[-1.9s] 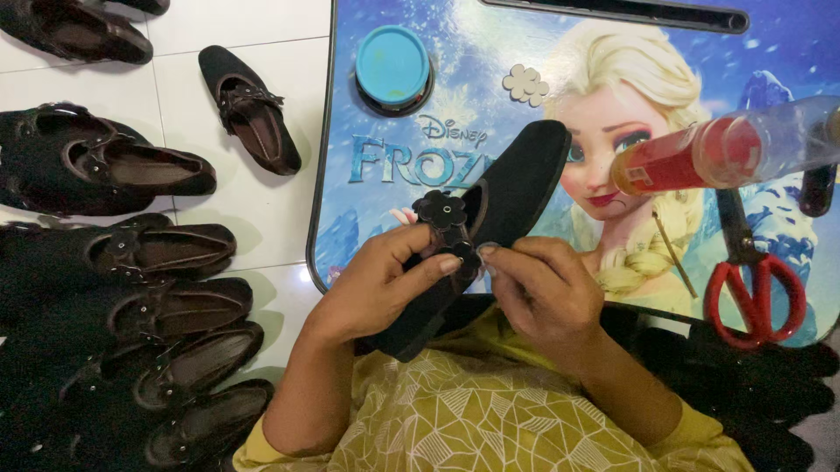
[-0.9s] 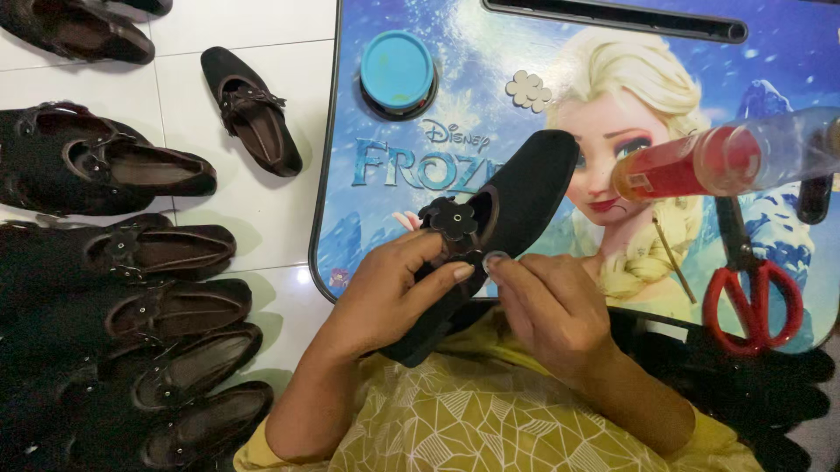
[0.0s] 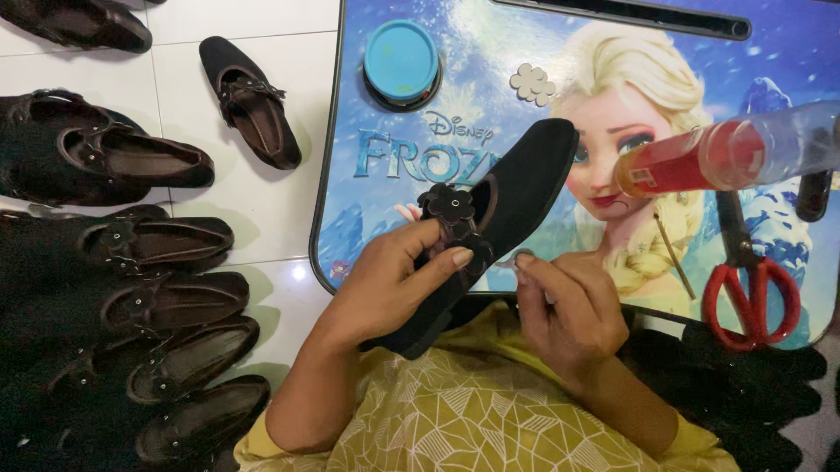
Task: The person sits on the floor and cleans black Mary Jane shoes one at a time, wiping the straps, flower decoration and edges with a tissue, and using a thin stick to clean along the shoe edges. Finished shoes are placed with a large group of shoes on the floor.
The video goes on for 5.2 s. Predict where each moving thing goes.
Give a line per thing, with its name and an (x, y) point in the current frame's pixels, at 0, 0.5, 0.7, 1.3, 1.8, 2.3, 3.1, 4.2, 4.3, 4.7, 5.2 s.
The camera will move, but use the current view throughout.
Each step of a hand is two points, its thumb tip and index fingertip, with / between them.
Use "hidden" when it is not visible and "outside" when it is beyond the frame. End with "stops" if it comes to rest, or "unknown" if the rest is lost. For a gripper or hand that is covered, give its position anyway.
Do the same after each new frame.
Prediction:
black Mary Jane shoe with flowers: (478, 237) (478, 237) (474, 237) (483, 240) (485, 239) (485, 240) (439, 223) (443, 254) (445, 259) (449, 271) (447, 267)
white tissue: (520, 260) (477, 281) (526, 269) (472, 301) (479, 283) (491, 304) (543, 245) (512, 242) (452, 274) (516, 273) (514, 281)
left hand: (463, 257)/(446, 263) (458, 253)/(448, 264) (434, 225)/(444, 255) (455, 229)/(446, 268) (473, 244)/(453, 264) (475, 248)/(460, 266) (460, 285)/(446, 260) (465, 310)/(455, 313) (465, 314)/(457, 312) (481, 331)/(468, 307) (455, 291)/(457, 262)
right hand: (525, 263)/(530, 252) (496, 295)/(483, 280) (535, 265)/(538, 257) (488, 314)/(474, 294) (489, 294)/(478, 278) (503, 298)/(500, 284) (550, 254)/(554, 243) (523, 247)/(522, 241) (466, 278)/(461, 265) (525, 246)/(526, 237) (523, 263)/(522, 253)

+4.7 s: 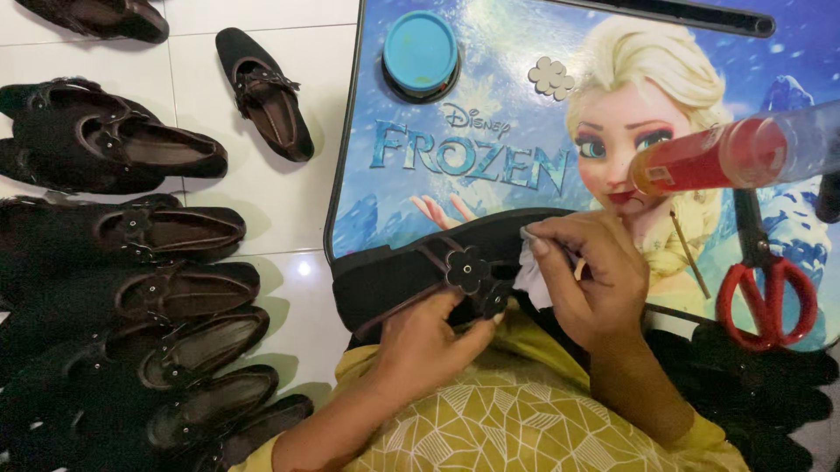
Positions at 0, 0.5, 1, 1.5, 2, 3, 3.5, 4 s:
white tissue: (532, 266) (528, 275) (508, 296) (509, 311) (506, 311) (501, 317) (492, 317) (489, 320)
left hand: (493, 325)/(479, 301) (468, 284)/(470, 255) (463, 281)/(471, 258) (482, 288)/(476, 261) (479, 280)/(475, 254) (487, 280)/(481, 258) (492, 280)/(483, 260) (492, 279)/(486, 263)
right hand: (540, 239)/(542, 230) (537, 257)/(537, 247) (515, 286)/(512, 275) (517, 313)/(517, 302) (516, 314)/(511, 304) (510, 318)/(508, 312) (499, 327)/(492, 316) (498, 327)/(494, 314)

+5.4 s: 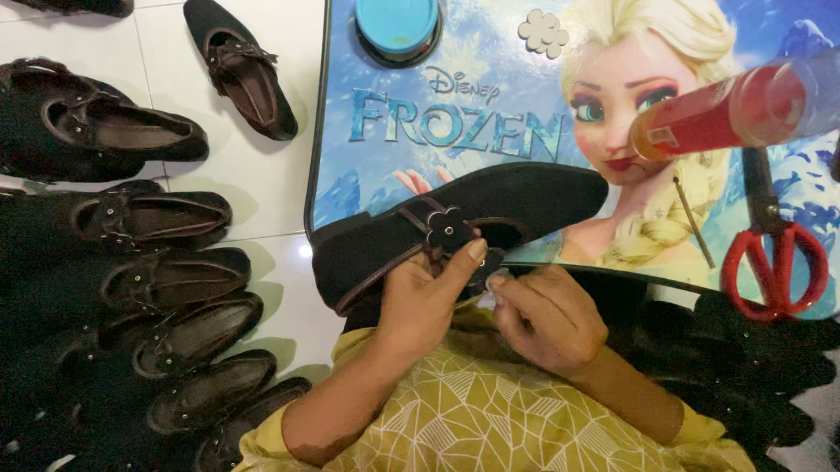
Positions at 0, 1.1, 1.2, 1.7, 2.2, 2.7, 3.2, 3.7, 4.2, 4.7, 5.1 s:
black Mary Jane shoe with flowers: (454, 231) (449, 232) (451, 233) (469, 209) (463, 187) (463, 187) (467, 192) (475, 189) (467, 205) stops
white tissue: (495, 283) (499, 262) (502, 263) (799, 251) (808, 193) (815, 146) (800, 147) (785, 147) (649, 226) (541, 252) (533, 248)
plastic bottle with red label and yellow cap: (761, 108) (761, 108) (761, 108) (761, 108) (792, 103) (766, 110) (801, 139) (764, 94) (786, 98) stops
left hand: (477, 248)/(468, 226) (474, 254)/(467, 231) (474, 253)/(468, 232) (415, 246)/(436, 204) (455, 293)/(467, 237) (421, 151)/(415, 112) (461, 165)/(462, 145) (474, 207)/(474, 209) (501, 221)/(497, 224) (500, 226)/(499, 225) (499, 227)/(501, 223)
right hand: (508, 286)/(502, 278) (518, 268)/(513, 252) (515, 273)/(508, 261) outside outside outside outside (811, 94)/(830, 74) (684, 211)/(695, 188) (536, 259)/(542, 243) (529, 248)/(534, 236)

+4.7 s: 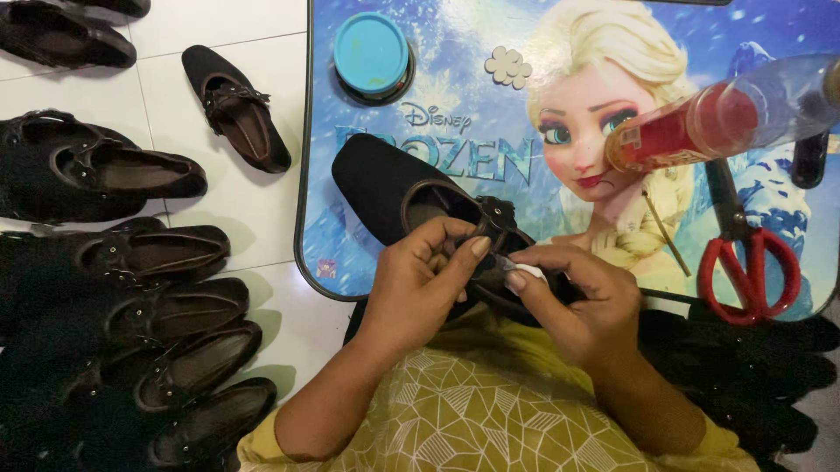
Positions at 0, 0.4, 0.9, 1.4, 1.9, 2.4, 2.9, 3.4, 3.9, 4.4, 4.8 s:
black Mary Jane shoe with flowers: (446, 228) (448, 228) (445, 230) (446, 229) (447, 229) (453, 231) (470, 251) (463, 249) stops
white tissue: (522, 270) (516, 266) (508, 268) (513, 270) (519, 268) (553, 279) (595, 304) (549, 280) (538, 279) (527, 270) (529, 275)
left hand: (482, 247)/(482, 245) (480, 248)/(484, 244) (488, 256)/(489, 250) (488, 254)/(490, 253) (490, 254)/(491, 255) (456, 286)/(444, 244) (468, 295)/(446, 273) (492, 271)/(472, 262) (488, 275)/(474, 259) (485, 282)/(467, 266) (485, 280)/(466, 269)
right hand: (518, 276)/(523, 261) (512, 267)/(516, 254) (509, 270)/(510, 252) (512, 275)/(514, 255) (517, 268)/(522, 254) (574, 277)/(581, 263) (603, 306)/(610, 298) (548, 265)/(548, 250) (537, 267)/(537, 254) (527, 266)/(524, 252) (524, 271)/(527, 261)

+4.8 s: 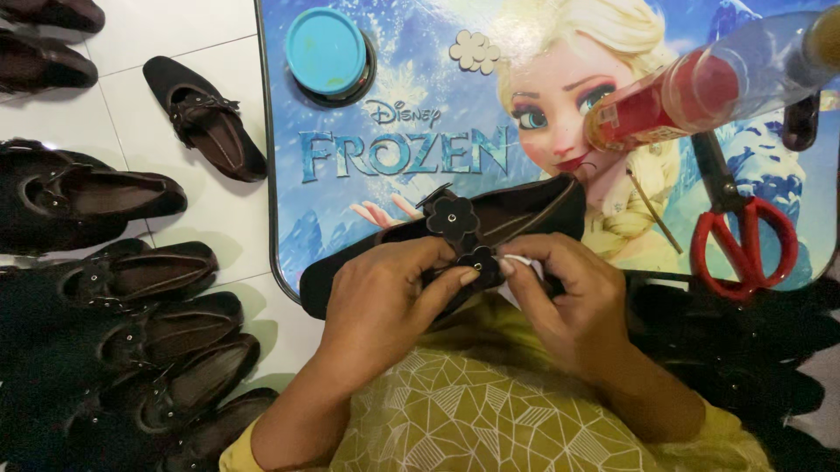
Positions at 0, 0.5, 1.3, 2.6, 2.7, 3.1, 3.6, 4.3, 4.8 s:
black Mary Jane shoe with flowers: (444, 249) (444, 248) (447, 249) (415, 231) (430, 238) (438, 235) (438, 231) (439, 232) (437, 238)
white tissue: (514, 266) (514, 279) (509, 293) (532, 319) (514, 315) (519, 311) (513, 309) (501, 326) (574, 308)
left hand: (469, 276)/(449, 265) (471, 272)/(452, 262) (471, 270)/(452, 262) (435, 301)/(435, 273) (451, 298)/(463, 269) (457, 299)/(462, 268) (463, 297)/(465, 265) (460, 296)/(461, 266) (458, 317)/(437, 276)
right hand: (509, 262)/(511, 251) (509, 276)/(512, 262) (505, 288)/(508, 274) (529, 302)/(529, 285) (510, 286)/(512, 272) (506, 272)/(504, 258) (496, 268)/(495, 256) (499, 313)/(493, 299) (590, 274)/(593, 264)

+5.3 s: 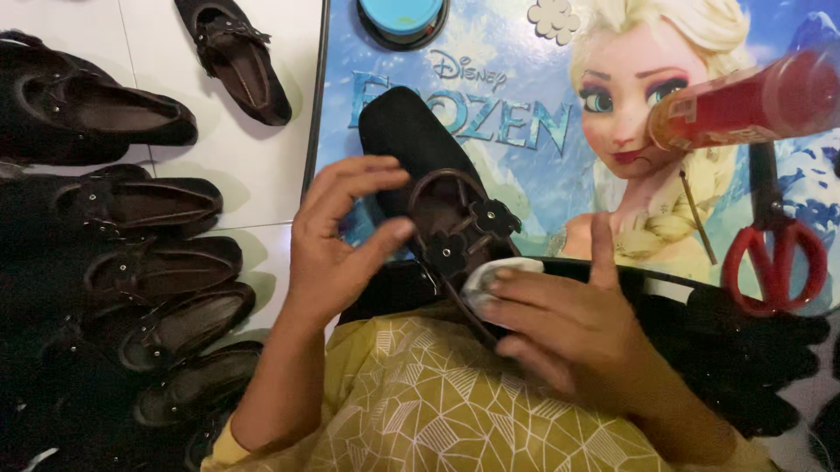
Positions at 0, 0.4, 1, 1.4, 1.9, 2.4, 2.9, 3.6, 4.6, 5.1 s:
black Mary Jane shoe with flowers: (444, 214) (448, 200) (465, 216) (458, 219) (457, 220) (473, 243) (522, 287) (536, 293) (553, 295) (548, 297)
white tissue: (499, 282) (462, 199) (511, 272) (472, 263) (743, 303) (546, 225) (655, 229) (593, 303) (631, 315) (598, 302)
left hand: (417, 233)/(400, 182) (400, 163)/(369, 101) (402, 147)/(378, 94) (400, 149)/(375, 94) (402, 159)/(368, 95) (419, 193)/(453, 133) (541, 319)/(561, 224) (550, 323)/(576, 238) (557, 331)/(585, 242) (526, 301)/(568, 218)
right hand: (508, 352)/(500, 308) (427, 334)/(431, 207) (503, 374)/(486, 303) (492, 279)/(489, 251) (712, 270)/(683, 268) (515, 230)/(545, 205) (643, 230)/(648, 211) (586, 307)/(592, 294) (641, 319)/(631, 294) (591, 286)/(599, 278)

